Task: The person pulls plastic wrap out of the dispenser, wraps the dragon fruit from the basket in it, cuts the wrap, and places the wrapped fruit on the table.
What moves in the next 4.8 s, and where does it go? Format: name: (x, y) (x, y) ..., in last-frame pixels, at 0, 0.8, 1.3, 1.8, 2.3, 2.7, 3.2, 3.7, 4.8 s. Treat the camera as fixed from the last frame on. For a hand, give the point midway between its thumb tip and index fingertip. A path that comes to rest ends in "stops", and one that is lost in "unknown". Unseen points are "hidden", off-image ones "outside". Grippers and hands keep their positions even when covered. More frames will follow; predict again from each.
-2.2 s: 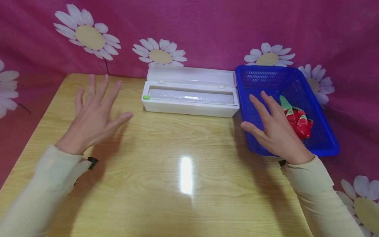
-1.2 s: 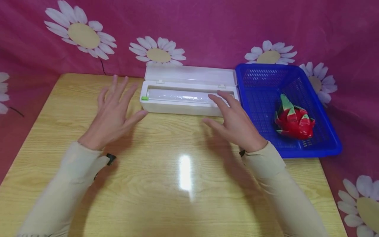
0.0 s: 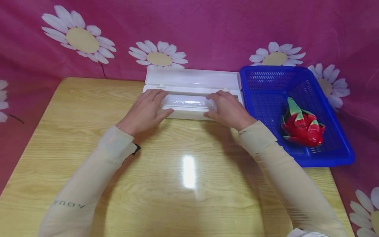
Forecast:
left hand: (173, 102) (175, 100) (175, 101) (173, 102) (171, 100) (167, 100) (166, 98) (164, 96) (160, 91)
right hand: (208, 107) (208, 103) (215, 103) (216, 101) (216, 101) (216, 101) (218, 100) (221, 97) (225, 93)

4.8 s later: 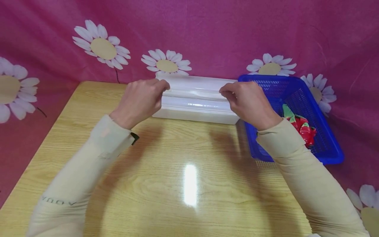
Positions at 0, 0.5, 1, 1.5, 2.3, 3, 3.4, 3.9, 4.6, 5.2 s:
clear plastic wrap sheet: (194, 96) (195, 95) (196, 93) (196, 93) (198, 90) (199, 88) (200, 87) (200, 89) (200, 95) (195, 112)
left hand: (167, 90) (167, 88) (164, 85) (160, 82) (160, 76) (156, 74) (154, 72) (157, 75) (157, 85) (156, 106)
right hand: (223, 94) (226, 94) (229, 90) (233, 86) (239, 79) (246, 75) (248, 73) (248, 76) (247, 87) (237, 108)

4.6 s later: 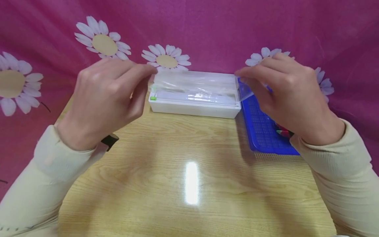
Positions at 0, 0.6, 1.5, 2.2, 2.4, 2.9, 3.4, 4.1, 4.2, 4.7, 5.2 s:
clear plastic wrap sheet: (197, 85) (193, 102) (191, 122) (190, 132) (188, 135) (190, 138) (190, 138) (190, 140) (191, 140) stops
left hand: (156, 75) (155, 97) (161, 132) (162, 159) (163, 166) (165, 175) (165, 177) (169, 174) (169, 172) (175, 147) (173, 145)
right hand: (243, 77) (234, 99) (220, 136) (213, 161) (211, 170) (208, 181) (208, 180) (211, 178) (212, 175) (227, 149) (263, 121)

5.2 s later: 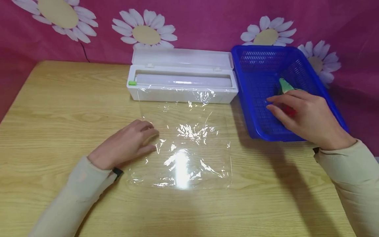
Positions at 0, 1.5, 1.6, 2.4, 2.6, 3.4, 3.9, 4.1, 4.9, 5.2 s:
red and green dragon fruit: (293, 100) (292, 103) (292, 103) (286, 100) (286, 100) (280, 102) (280, 102) (281, 101) (283, 95) (282, 93)
right hand: (268, 105) (293, 94) (291, 94) (287, 103) (286, 103) (281, 103) (282, 102) (282, 100) (284, 97) (284, 95)

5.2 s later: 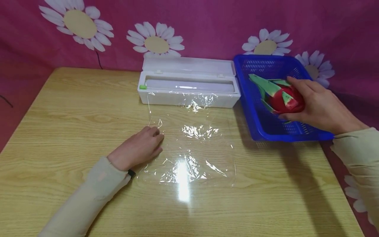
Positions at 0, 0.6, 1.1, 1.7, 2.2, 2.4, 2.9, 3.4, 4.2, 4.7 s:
red and green dragon fruit: (281, 97) (273, 95) (264, 94) (247, 97) (233, 103) (228, 106) (213, 112) (200, 118) (192, 128) (189, 132)
right hand: (282, 99) (275, 98) (267, 99) (250, 100) (237, 107) (232, 109) (219, 116) (206, 119) (198, 129) (195, 132)

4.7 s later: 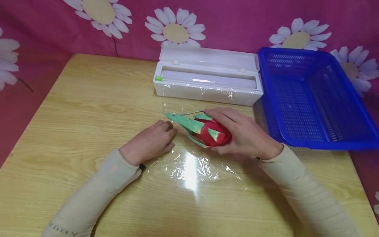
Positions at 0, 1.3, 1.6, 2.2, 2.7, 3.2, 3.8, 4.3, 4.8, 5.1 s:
red and green dragon fruit: (205, 130) (207, 135) (208, 137) (207, 138) (206, 138) (206, 138) (208, 137) (211, 137) stops
left hand: (176, 138) (177, 137) (177, 138) (174, 140) (171, 141) (173, 142) (174, 168) (165, 173) (162, 171) (159, 168)
right hand: (211, 131) (213, 136) (214, 137) (214, 138) (212, 140) (211, 140) (217, 151) (221, 178) (227, 186) (231, 185)

